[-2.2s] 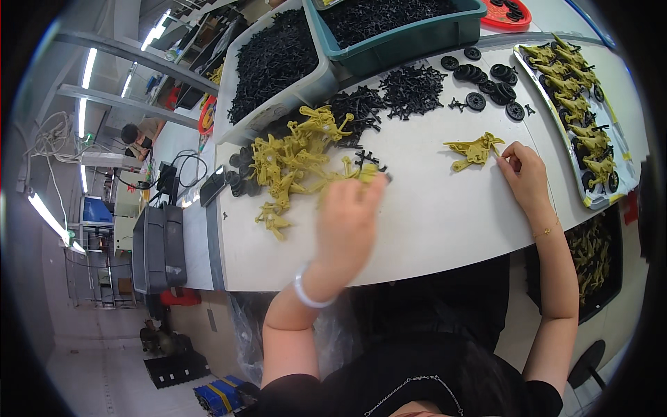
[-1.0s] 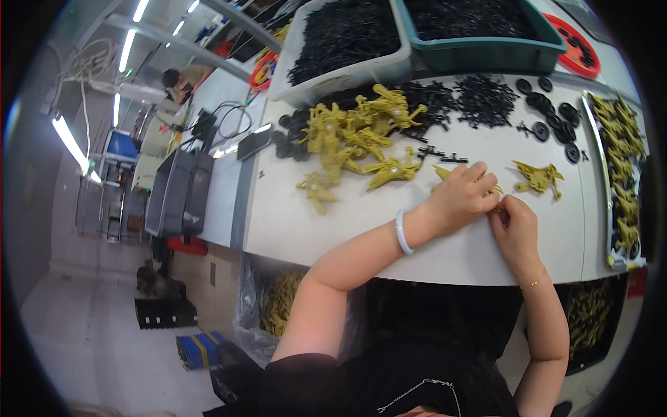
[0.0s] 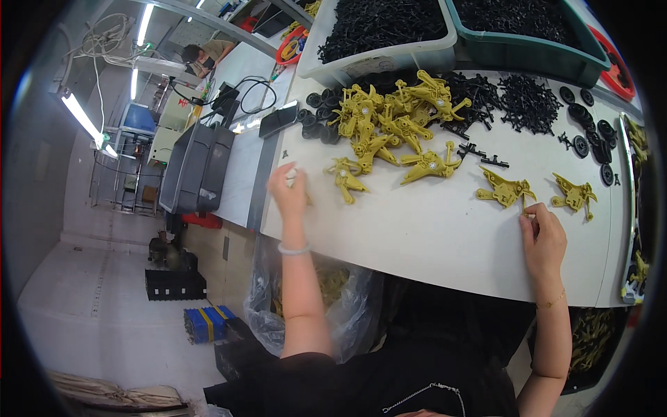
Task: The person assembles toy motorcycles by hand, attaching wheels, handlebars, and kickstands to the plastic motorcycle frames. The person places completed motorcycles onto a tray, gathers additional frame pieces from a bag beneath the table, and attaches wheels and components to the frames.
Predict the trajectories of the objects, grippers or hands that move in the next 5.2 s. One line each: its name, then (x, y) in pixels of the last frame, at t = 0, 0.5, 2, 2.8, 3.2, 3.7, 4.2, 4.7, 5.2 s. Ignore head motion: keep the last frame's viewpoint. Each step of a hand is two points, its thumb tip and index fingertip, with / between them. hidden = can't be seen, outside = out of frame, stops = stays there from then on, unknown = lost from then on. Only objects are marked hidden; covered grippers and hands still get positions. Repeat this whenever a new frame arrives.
yellow motorcycle frame: (347, 177) (344, 190) (497, 249) (493, 249) (498, 249) (577, 257) (577, 243) (581, 245) (570, 243)
yellow motorcycle frame: (429, 166) (429, 166) (429, 166) (426, 190) (425, 234) (498, 248) stops
yellow motorcycle frame: (370, 148) (370, 148) (385, 201) (330, 201) stops
left hand: (298, 175)/(283, 167) (331, 191)/(317, 187) (374, 185)/(372, 183) (412, 205)/(414, 188) (409, 241)/(413, 227) (545, 270)/(560, 265) (572, 260)/(577, 258) (581, 258)/(587, 258) (315, 170)/(310, 167)
right hand: (525, 220)/(531, 217) (522, 226)/(525, 209) (506, 276)/(518, 285) (511, 266)/(517, 271) (516, 265)/(526, 259) (566, 272)/(575, 269) (570, 277)/(577, 276) (572, 273)/(579, 280) (575, 270)/(580, 273)

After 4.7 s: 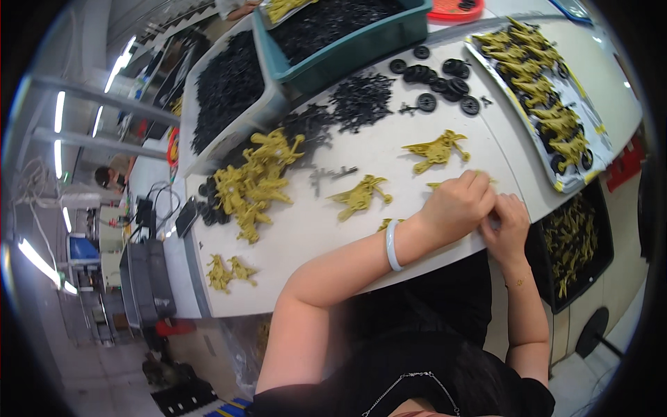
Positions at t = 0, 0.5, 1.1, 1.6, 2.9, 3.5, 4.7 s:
yellow motorcycle frame: (464, 188) (455, 193) (448, 195) stops
yellow motorcycle frame: (388, 225) (388, 225) (388, 225) (388, 225) (388, 225) (388, 225) (380, 245)
black spoked wheel: hidden hidden hidden (284, 198) (345, 215) (339, 218) (339, 218)
black spoked wheel: (426, 102) (426, 102) (426, 102) (430, 101) (388, 198) stops
black spoked wheel: hidden hidden hidden hidden hidden (219, 209) (361, 268)
black spoked wheel: (470, 105) (470, 105) (470, 105) (470, 105) (470, 105) (482, 105) (409, 244)
left hand: (474, 198)/(480, 194) (223, 248)/(218, 247) (211, 211)/(206, 208) (291, 210)/(282, 193) (348, 232)/(346, 217) (230, 213)/(223, 206) (363, 284)/(356, 265)
right hand: (485, 213)/(494, 214) (487, 208)/(493, 207) (478, 129)/(480, 116) (437, 114)/(432, 101) (401, 212)/(385, 193) (488, 113)/(483, 97) (419, 261)/(407, 237)

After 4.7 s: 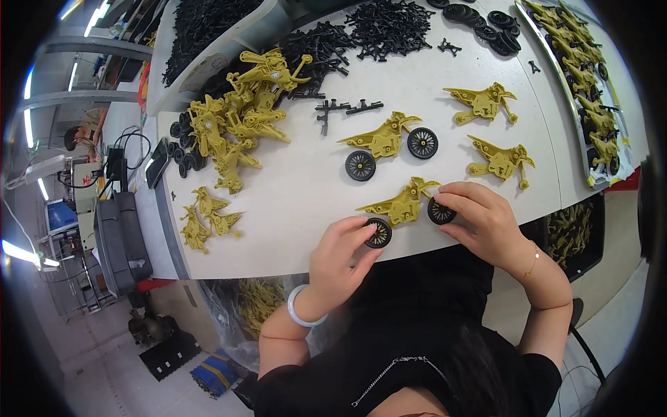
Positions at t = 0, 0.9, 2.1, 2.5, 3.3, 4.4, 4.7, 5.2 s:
yellow motorcycle frame: (402, 205) (398, 205) (385, 202) stops
black spoked wheel: (377, 232) (376, 227) (352, 226) (359, 225) stops
black spoked wheel: (442, 210) (434, 210) (421, 210) stops
black spoked wheel: hidden hidden hidden (180, 170) (385, 141) (464, 123) stops
black spoked wheel: hidden hidden hidden (511, 45) (523, 114) (518, 122) stops
left hand: (376, 251)/(371, 228) (378, 246)/(372, 226) (347, 242)/(339, 219) (194, 177)/(182, 167) (376, 164)/(378, 122) (452, 141)/(459, 119) (451, 136)/(458, 112) (195, 152)/(187, 144)
right hand: (446, 230)/(441, 200) (441, 229)/(435, 202) (472, 149)/(471, 116) (518, 57)/(516, 35) (519, 134)/(519, 103) (513, 139)/(512, 114) (519, 108)/(519, 88) (511, 59)/(511, 37)

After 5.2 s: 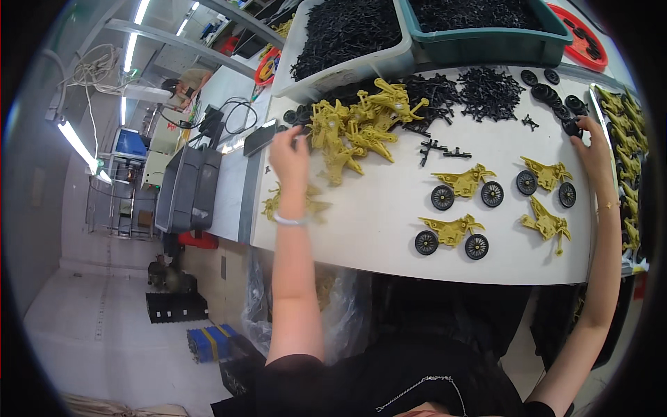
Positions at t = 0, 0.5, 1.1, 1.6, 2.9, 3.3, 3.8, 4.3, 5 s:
black spoked wheel: (293, 133) (261, 136) (526, 228) (520, 233) stops
black spoked wheel: (572, 127) (581, 213) (558, 251) (557, 253) (559, 247) stops
black handlebar: (456, 154) (456, 154) (456, 154) (456, 154) (456, 154) (456, 153) (469, 152) (470, 161) (456, 155)
left hand: (304, 141)/(299, 132) (262, 146)/(255, 140) (510, 239)/(529, 216) (506, 245)/(523, 223) (431, 151)/(428, 147) (456, 192)/(460, 178) (457, 200)/(461, 185) (459, 198)/(462, 186) (457, 197)/(459, 181)
right hand: (575, 139)/(578, 117) (574, 229)/(585, 200) (547, 266)/(557, 242) (546, 268)/(556, 242) (552, 164)/(547, 157) (467, 157)/(456, 155) (476, 158)/(480, 154) (472, 168)/(474, 162) (530, 137)/(536, 134)

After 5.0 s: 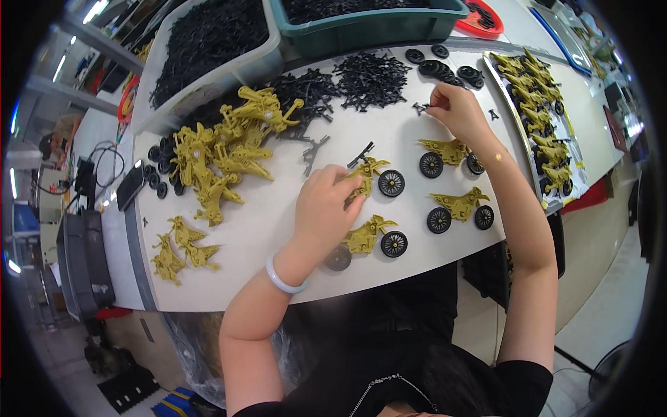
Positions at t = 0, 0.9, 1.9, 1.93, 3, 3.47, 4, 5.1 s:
yellow motorcycle frame: (450, 151) (450, 151) (450, 151) (450, 151) (455, 147) (434, 151) (430, 151) (426, 141)
yellow motorcycle frame: (363, 177) (362, 172) (354, 175) (355, 175) (334, 183) stops
black handlebar: hidden hidden hidden hidden (477, 113) (433, 134) (425, 136) (419, 125)
small black kickstand: (425, 107) hidden (347, 206) stops
small black kickstand: (418, 107) (418, 107) (418, 107) (418, 107) (418, 107) (418, 107) (418, 107) (439, 155)
left hand: (359, 199)/(357, 183) (367, 196)/(363, 187) (354, 199)/(353, 185) (353, 200)/(352, 186) (443, 172)/(448, 159) (424, 171)/(428, 163) (424, 171)/(426, 163) (431, 165)/(424, 160)
right hand: (426, 118)/(433, 113) (386, 201)/(385, 196) (374, 193)/(382, 189) (373, 187)/(380, 182) (469, 111)/(471, 113) (432, 137)/(430, 135) (427, 132)/(426, 129) (444, 161)/(443, 158)

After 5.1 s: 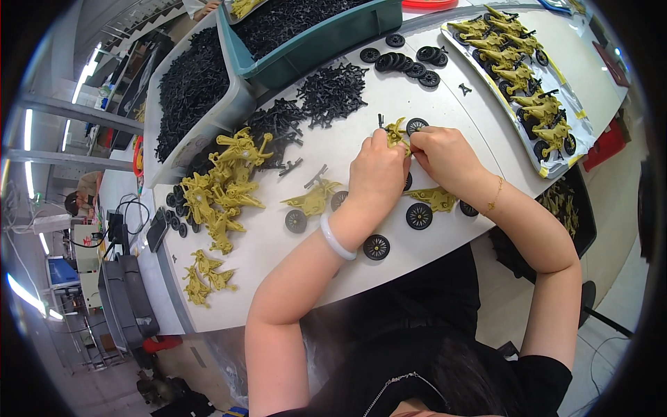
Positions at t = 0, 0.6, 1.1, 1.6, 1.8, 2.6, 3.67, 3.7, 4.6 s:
black handlebar: (291, 167) (291, 167) (291, 167) (284, 169) (296, 179) (358, 228) (346, 230) stops
small black kickstand: (465, 90) (465, 90) (465, 90) (465, 90) (465, 90) (465, 90) (449, 75) (448, 75) (380, 260)
left hand: (406, 161)/(399, 156) (404, 159)/(397, 157) (404, 157)/(399, 154) (346, 239)/(343, 221) (358, 265)/(349, 237) (367, 268)/(361, 247) (363, 271)/(357, 252) (365, 270)/(358, 251) (370, 266)/(365, 245)
right hand: (419, 153)/(417, 150) (419, 152)/(416, 152) (419, 150)/(420, 150) (303, 167)/(299, 168) (303, 165)/(297, 165) (369, 229)/(366, 224) (427, 84)/(427, 78) (445, 84)/(446, 78) (389, 264)/(385, 260)

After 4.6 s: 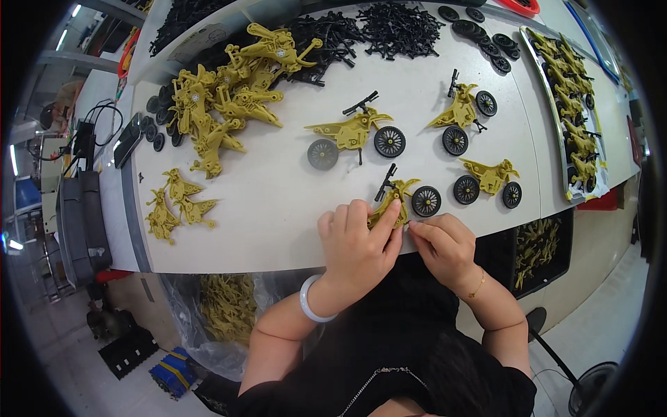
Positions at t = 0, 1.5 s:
yellow motorcycle frame: (392, 203) (369, 193)
small black kickstand: (407, 225) (368, 223)
left hand: (393, 230)/(398, 204) (352, 231)/(368, 204)
right hand: (415, 233)/(416, 227) (357, 61)/(353, 51)

